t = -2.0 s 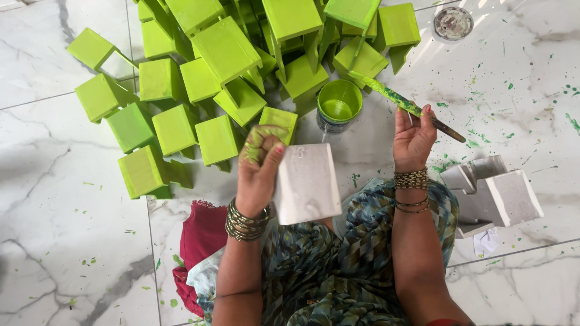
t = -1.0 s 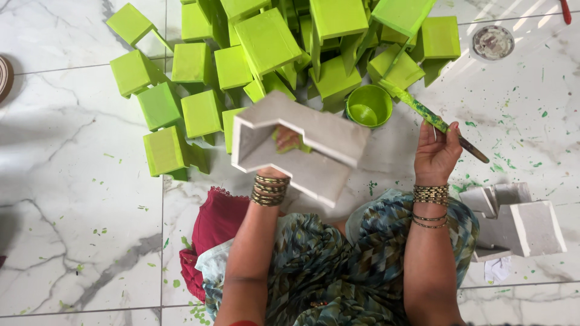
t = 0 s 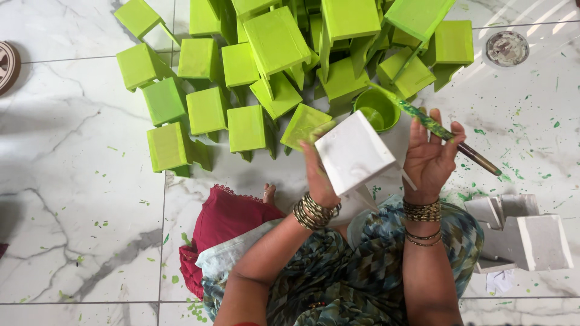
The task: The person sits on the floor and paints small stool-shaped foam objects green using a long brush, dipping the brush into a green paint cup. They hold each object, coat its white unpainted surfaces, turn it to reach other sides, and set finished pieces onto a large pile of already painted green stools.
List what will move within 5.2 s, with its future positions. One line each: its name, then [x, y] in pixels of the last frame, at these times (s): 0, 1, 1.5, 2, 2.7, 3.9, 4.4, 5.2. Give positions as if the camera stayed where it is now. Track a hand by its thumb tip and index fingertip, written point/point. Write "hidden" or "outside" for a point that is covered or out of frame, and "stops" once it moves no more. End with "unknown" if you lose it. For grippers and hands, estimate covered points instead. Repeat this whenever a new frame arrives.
white foam stool: [360, 160] [368, 157] [305, 129] [302, 128] [246, 127] [262, 124] [269, 134] [261, 137]
long paint-covered brush: [437, 129] [421, 126] [440, 120] [439, 124] [440, 124] [414, 102] [415, 109] [438, 102]
left hand: [303, 140]/[334, 121] [328, 175]/[347, 116] [268, 111]/[318, 107] [268, 113]/[313, 106] [230, 114]/[280, 94] [240, 113]/[290, 95] [246, 119]/[294, 100] [232, 115]/[288, 100]
right hand: [464, 139]/[455, 125] [447, 129]/[430, 122] [479, 129]/[458, 123] [478, 130]/[457, 126] [476, 129]/[457, 128] [399, 106]/[405, 98] [394, 106]/[403, 102] [422, 100]/[440, 94]

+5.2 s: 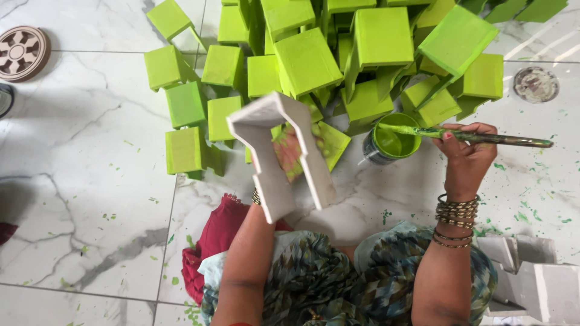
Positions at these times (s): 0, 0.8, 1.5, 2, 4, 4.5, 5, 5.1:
white foam stool: [281, 152] [286, 144] [300, 148] [314, 148] [247, 131] hidden hidden hidden
long paint-covered brush: [464, 136] [449, 139] [445, 136] [485, 132] [523, 118] stops
left hand: [254, 128]/[312, 118] [258, 128]/[312, 113] [267, 133]/[321, 123] [274, 129]/[324, 127] [235, 134]/[269, 104] unknown
right hand: [447, 131]/[467, 129] [429, 139]/[443, 132] [427, 136]/[438, 129] [499, 131]/[517, 126] outside/[575, 148] unknown

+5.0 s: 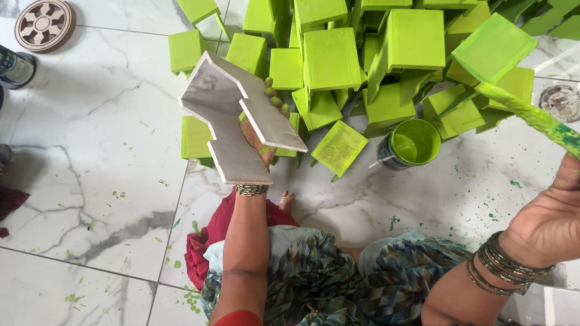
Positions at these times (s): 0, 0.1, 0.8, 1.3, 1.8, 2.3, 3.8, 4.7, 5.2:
long paint-covered brush: [555, 131] [552, 131] [541, 135] [551, 133] [546, 133] [556, 136] [468, 196] [477, 196] [482, 202]
right hand: outside outside outside outside outside outside [472, 204]/[515, 205] [492, 212]/[531, 212] [486, 211]/[526, 214]

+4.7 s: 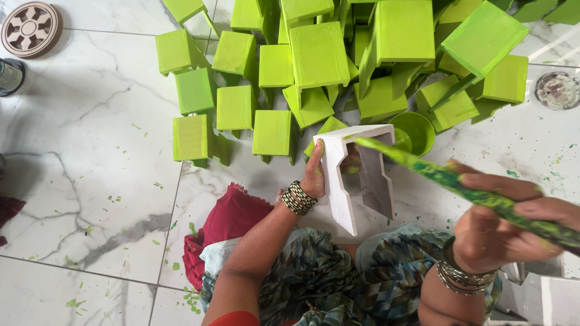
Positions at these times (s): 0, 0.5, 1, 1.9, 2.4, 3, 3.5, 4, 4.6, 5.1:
long paint-covered brush: [467, 188] [471, 195] [465, 203] [479, 201] [490, 218] [475, 204] [476, 194] [522, 164] [427, 132] [514, 129]
right hand: [482, 205]/[522, 203] [475, 204]/[516, 206] [466, 208]/[508, 208] [476, 206]/[522, 211] [477, 221]/[524, 220] [470, 208]/[514, 206] [479, 199]/[521, 200] [518, 164]/[541, 167] [417, 135]/[417, 129] [524, 131]/[570, 125]

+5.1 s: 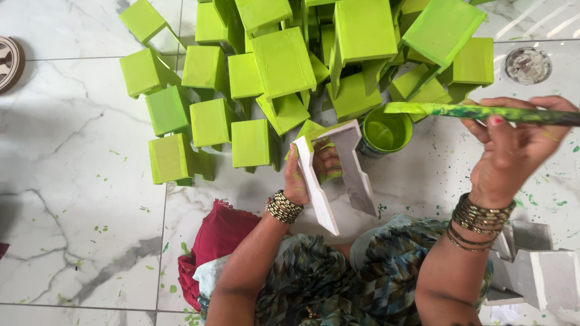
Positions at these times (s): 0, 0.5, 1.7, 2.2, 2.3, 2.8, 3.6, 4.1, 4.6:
long paint-covered brush: [483, 113] [461, 163] [471, 167] [458, 176] [468, 168] [468, 165] [475, 168] [473, 178] [466, 184]
right hand: [493, 115]/[535, 104] [463, 166]/[513, 163] [459, 165]/[512, 168] [436, 169]/[486, 169] [451, 163]/[500, 164] [452, 166]/[498, 167] [457, 170]/[506, 171] [453, 179]/[501, 178] [450, 184]/[501, 184]

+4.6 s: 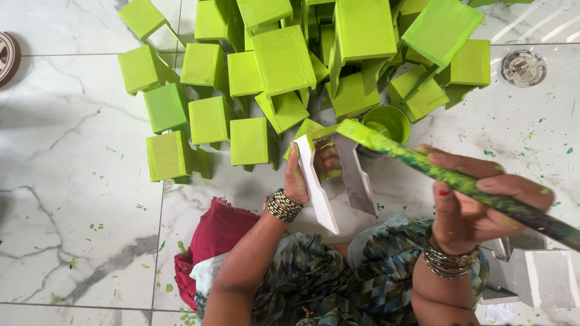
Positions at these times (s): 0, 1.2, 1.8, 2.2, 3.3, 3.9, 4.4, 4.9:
white foam stool: [333, 173] [336, 170] [337, 171] [336, 169] [319, 157] [364, 173] [401, 141] [449, 169]
long paint-covered brush: [460, 182] [437, 208] [492, 119] [400, 122] [466, 156] [469, 173] [465, 163] [464, 157]
left hand: [291, 141]/[331, 140] [293, 144]/[324, 140] [296, 141]/[333, 147] [294, 141]/[331, 146] [268, 159]/[316, 156] [292, 185]/[335, 160] [342, 148]/[384, 140] [395, 150]/[427, 139]
right hand: [445, 182]/[494, 181] [411, 203]/[449, 196] [453, 121]/[476, 119] [391, 125]/[391, 119] [495, 159]/[485, 150] [494, 173]/[480, 158] [472, 153]/[470, 148] [460, 163]/[454, 154]

